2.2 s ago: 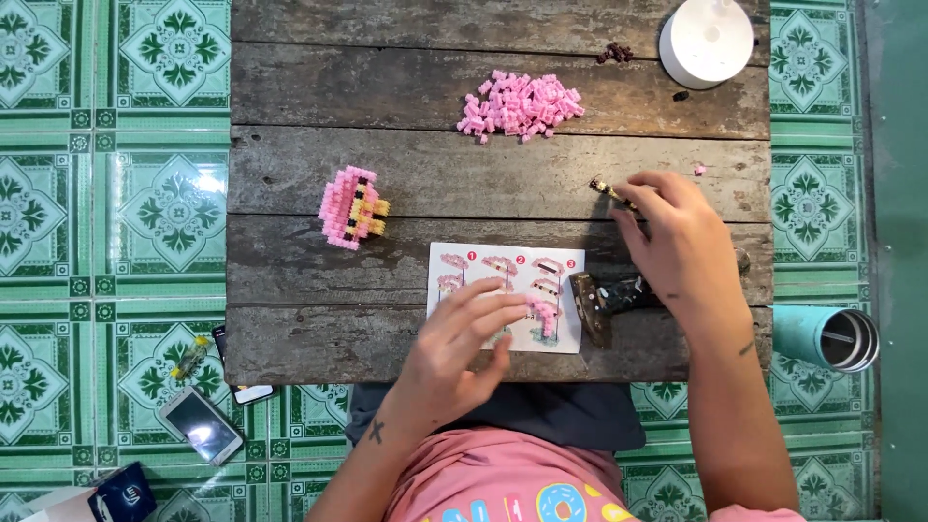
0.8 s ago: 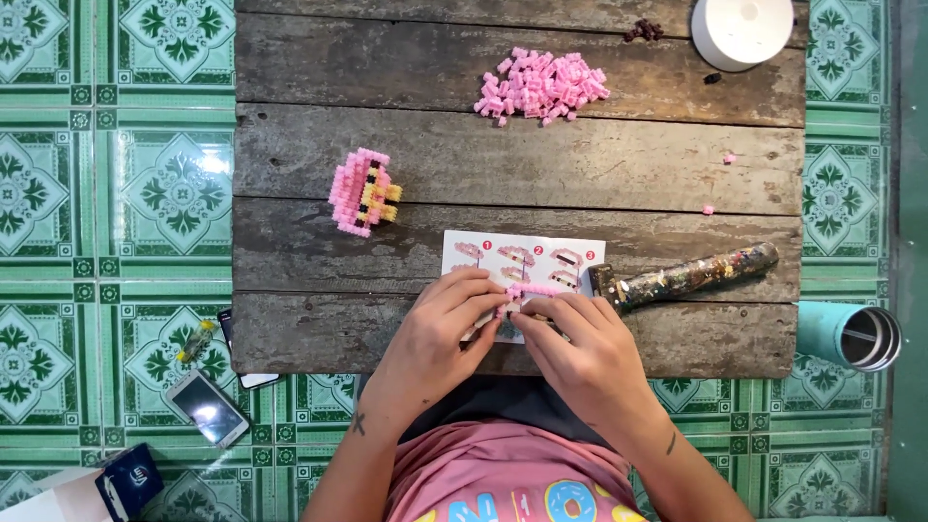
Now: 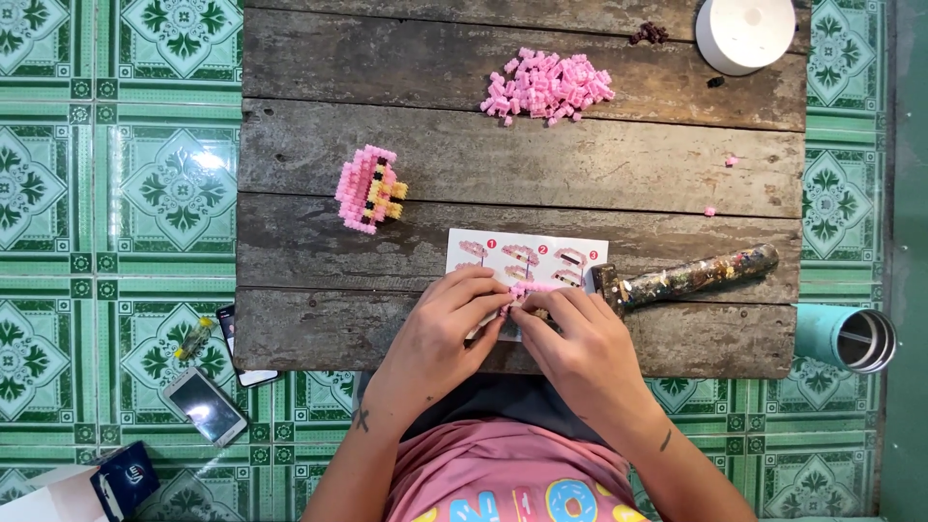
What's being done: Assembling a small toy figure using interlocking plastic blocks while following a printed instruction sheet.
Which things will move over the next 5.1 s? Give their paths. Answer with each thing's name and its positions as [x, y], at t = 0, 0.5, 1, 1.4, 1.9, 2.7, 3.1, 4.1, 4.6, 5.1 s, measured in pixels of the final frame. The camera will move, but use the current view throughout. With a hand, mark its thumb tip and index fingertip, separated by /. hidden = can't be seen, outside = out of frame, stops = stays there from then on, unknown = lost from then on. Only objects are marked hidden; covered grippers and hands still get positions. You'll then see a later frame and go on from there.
pink arch-shaped block piece: [534, 287] [538, 287] [541, 288] [543, 287] [542, 288] [560, 295] [561, 297] [563, 289] [536, 294] [541, 297]
left hand: [502, 314]/[509, 301] [504, 317]/[510, 298] [505, 316]/[511, 306] [505, 316]/[510, 307] [503, 316]/[513, 303] [554, 316]/[559, 309] [555, 315]/[559, 310] [554, 338]/[558, 283] [477, 295]/[477, 251] [383, 209]/[343, 165]
right hand: [523, 318]/[520, 315] [581, 320]/[566, 301] [569, 344]/[564, 318] [570, 344]/[564, 317] [577, 345]/[563, 322] [575, 333]/[571, 306] [574, 332]/[571, 306] [574, 329]/[572, 305] [572, 335]/[559, 314] [573, 344]/[572, 335]

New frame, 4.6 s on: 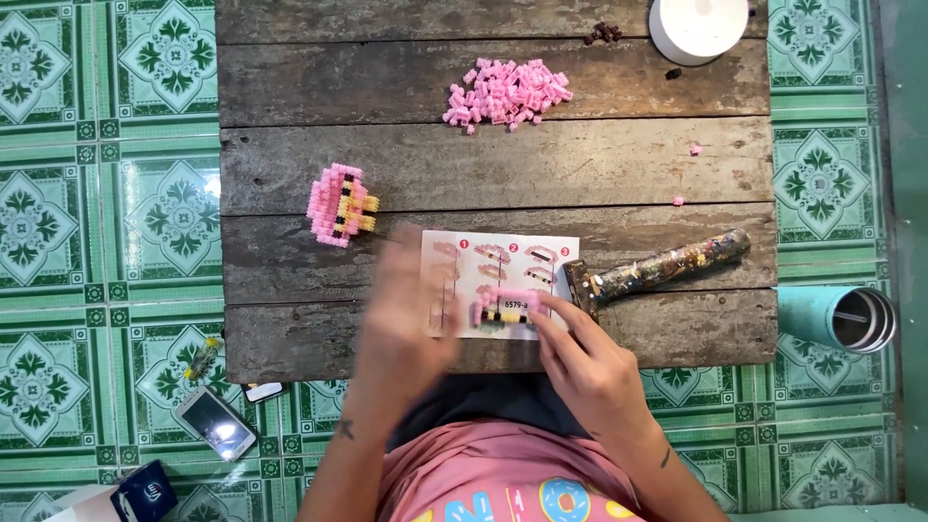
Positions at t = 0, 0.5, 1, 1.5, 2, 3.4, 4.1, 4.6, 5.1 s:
pink and yellow block figure: [341, 204] [345, 206] [502, 273] [524, 277] [521, 278] [524, 289] [516, 300] [516, 304] [499, 316]
black and yellow block strip: [506, 316] [519, 321] [545, 293] [522, 291] [521, 293] hidden hidden hidden hidden
pink arch-shaped block piece: [510, 294] [516, 298] [555, 263] hidden hidden hidden hidden hidden hidden
left hand: [451, 299]/[446, 256] [356, 223]/[314, 185] [497, 307]/[502, 258] [503, 301]/[501, 271] [495, 293]/[498, 279] [520, 333]/[502, 296] [521, 328]/[510, 280] [515, 326]/[511, 286] [533, 346]/[517, 283]
right hand: [549, 333]/[533, 313] [550, 341]/[547, 332] [584, 312]/[589, 304] [562, 298]/[558, 296] [556, 304]/[550, 295] [553, 324]/[570, 327] [545, 322]/[552, 303] [546, 322]/[553, 309] [541, 332]/[540, 319]

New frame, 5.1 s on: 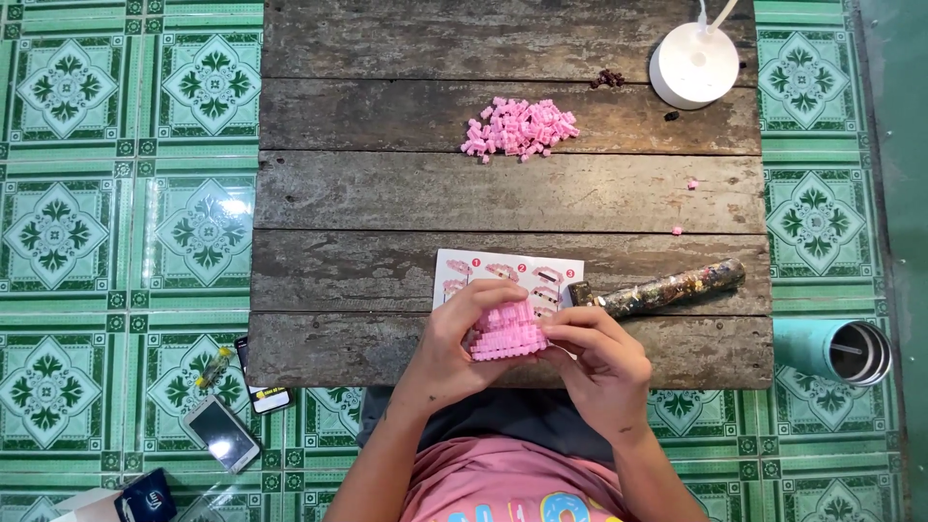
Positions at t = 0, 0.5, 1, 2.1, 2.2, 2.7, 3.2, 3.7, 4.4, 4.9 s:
pink and yellow block figure: [506, 328] [506, 328] [507, 324] [500, 323] [503, 324] [516, 329] [536, 323] [529, 322] stops
left hand: [538, 357]/[524, 297] [520, 348]/[527, 300] [532, 348]/[516, 283] [513, 340]/[513, 300] [522, 340]/[515, 301] [530, 349]/[526, 307] [533, 359]/[533, 328] [525, 351]/[524, 334] [526, 350]/[515, 328] [506, 333]/[504, 319]
right hand: [545, 345]/[544, 332] [537, 351]/[542, 337] [545, 340]/[546, 332] [533, 347]/[537, 335] [524, 354]/[541, 335] [507, 358]/[516, 338] [540, 352]/[556, 327] [535, 349]/[548, 328] [551, 335]/[543, 325] [563, 348]/[566, 336]

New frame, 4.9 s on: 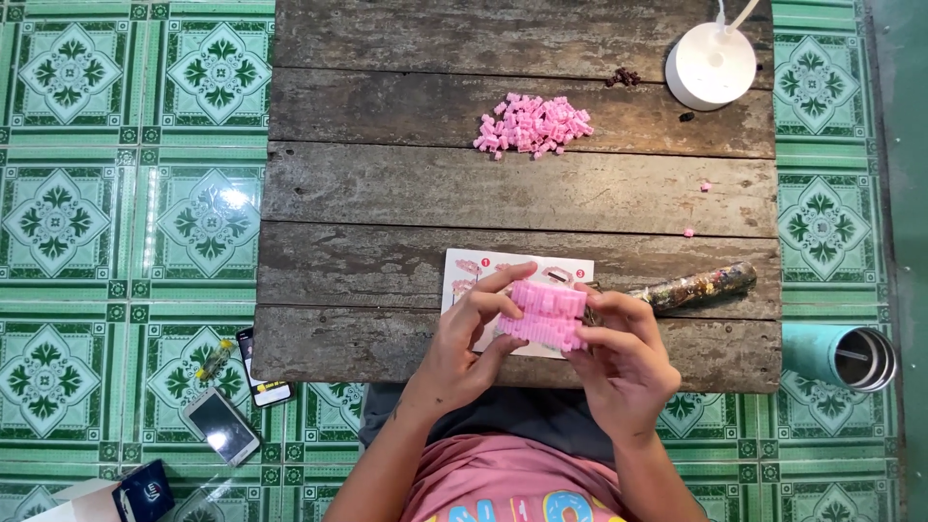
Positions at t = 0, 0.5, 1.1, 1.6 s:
left hand: [518, 332]/[516, 318] [530, 341]/[520, 321] [498, 314]/[503, 307] [512, 330]/[516, 302]
right hand: [574, 349]/[577, 336] [577, 344]/[583, 328] [537, 370]/[570, 306] [546, 364]/[572, 294]

